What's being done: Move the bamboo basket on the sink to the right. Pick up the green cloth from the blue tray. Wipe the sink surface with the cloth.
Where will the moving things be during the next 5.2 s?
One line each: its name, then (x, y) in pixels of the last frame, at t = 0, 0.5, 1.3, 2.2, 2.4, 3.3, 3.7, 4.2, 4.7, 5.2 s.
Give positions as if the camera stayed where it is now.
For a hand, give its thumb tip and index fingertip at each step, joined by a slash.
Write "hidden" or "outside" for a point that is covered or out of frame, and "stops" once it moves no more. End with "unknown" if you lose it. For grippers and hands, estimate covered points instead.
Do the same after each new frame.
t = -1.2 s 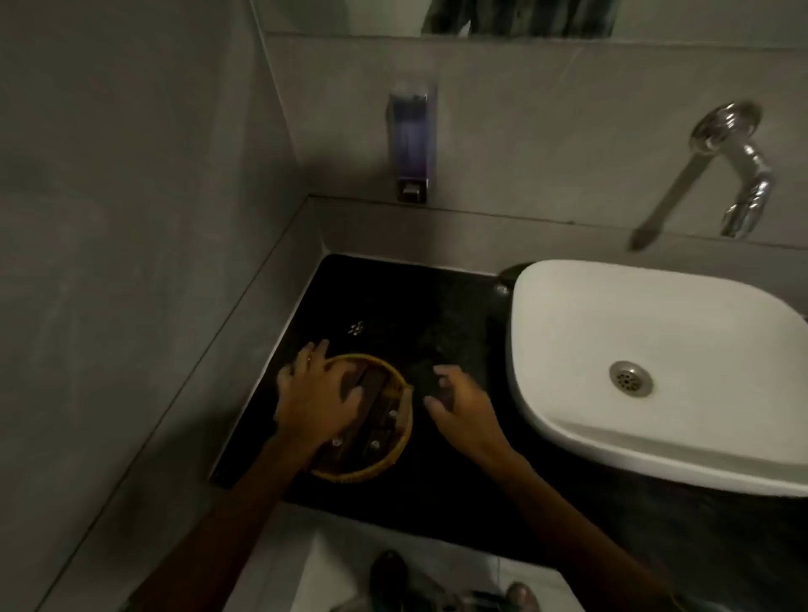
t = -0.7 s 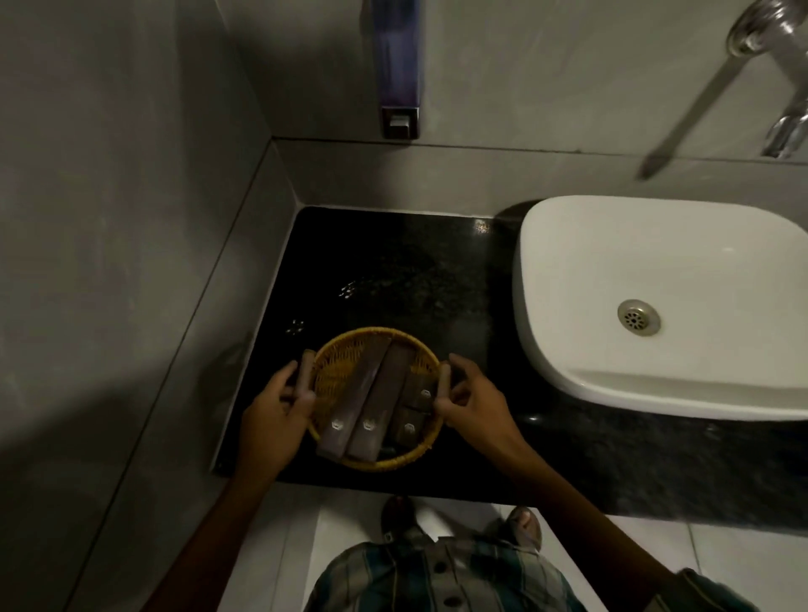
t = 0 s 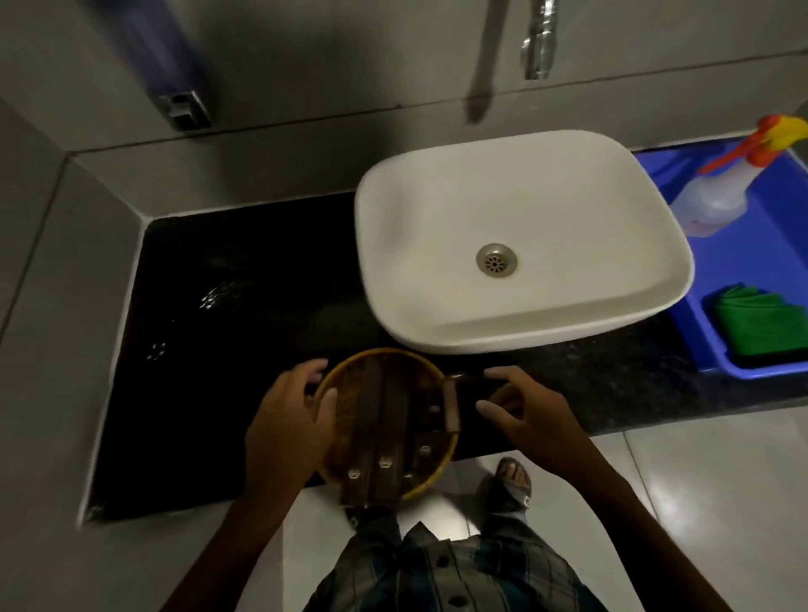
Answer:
folded green cloth: (761, 324) (789, 314) outside (168, 386) (151, 377) (159, 303) (214, 315) (224, 227) (192, 298) (247, 315)
left hand: (332, 390)/(322, 360) (752, 332)/(745, 331) (701, 311)/(698, 292) (230, 396)/(198, 361) (207, 385)/(171, 361) (188, 301)/(164, 286) (241, 328)/(226, 302) (245, 237)/(232, 219) (218, 299)/(203, 282) (265, 336)/(261, 305)
right hand: (480, 409)/(481, 374) (780, 323)/(802, 306) (800, 281)/(795, 250) (285, 288)/(309, 265) (282, 281)/(306, 258) (286, 280)/(308, 255) (287, 281)/(309, 257) (294, 277)/(308, 255) (324, 290)/(320, 262) (331, 298)/(328, 263)

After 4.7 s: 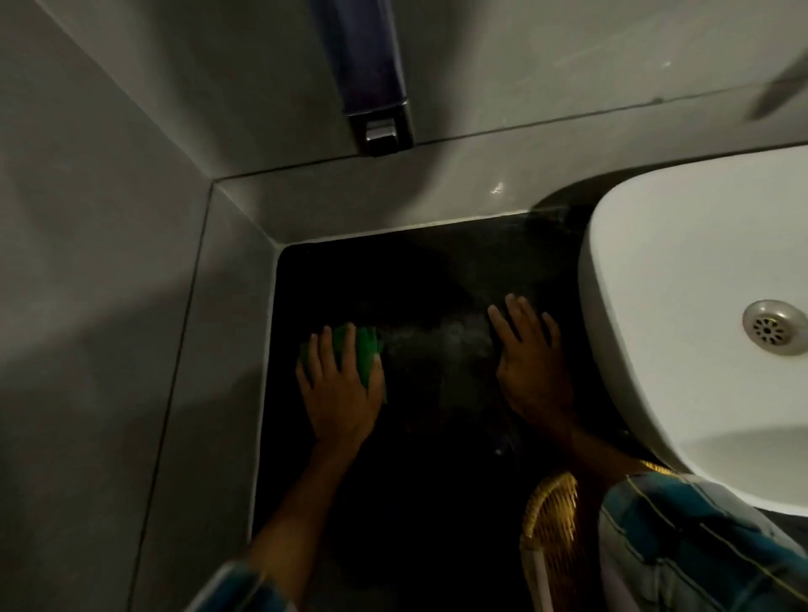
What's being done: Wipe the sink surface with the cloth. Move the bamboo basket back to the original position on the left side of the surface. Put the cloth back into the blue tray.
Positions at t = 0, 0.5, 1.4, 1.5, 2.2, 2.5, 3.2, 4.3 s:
round bamboo basket: (587, 549) (587, 549) (587, 549) (587, 549) (454, 502) (400, 494) (411, 528) hidden
folded green cloth: (347, 356) (415, 383) (401, 299) (401, 299) (401, 299) (401, 299) (430, 296) outside
left hand: (374, 354)/(352, 328) (435, 409)/(426, 365) (535, 556)/(523, 508) (568, 600)/(551, 544) (347, 506)/(357, 470) (315, 485)/(321, 468) (435, 284)/(419, 287) outside
right hand: (511, 351)/(497, 310) (517, 361)/(506, 310) (572, 501)/(543, 414) (659, 592)/(612, 489) (546, 517)/(530, 476) (468, 475)/(463, 446) (601, 458)/(597, 430) outside

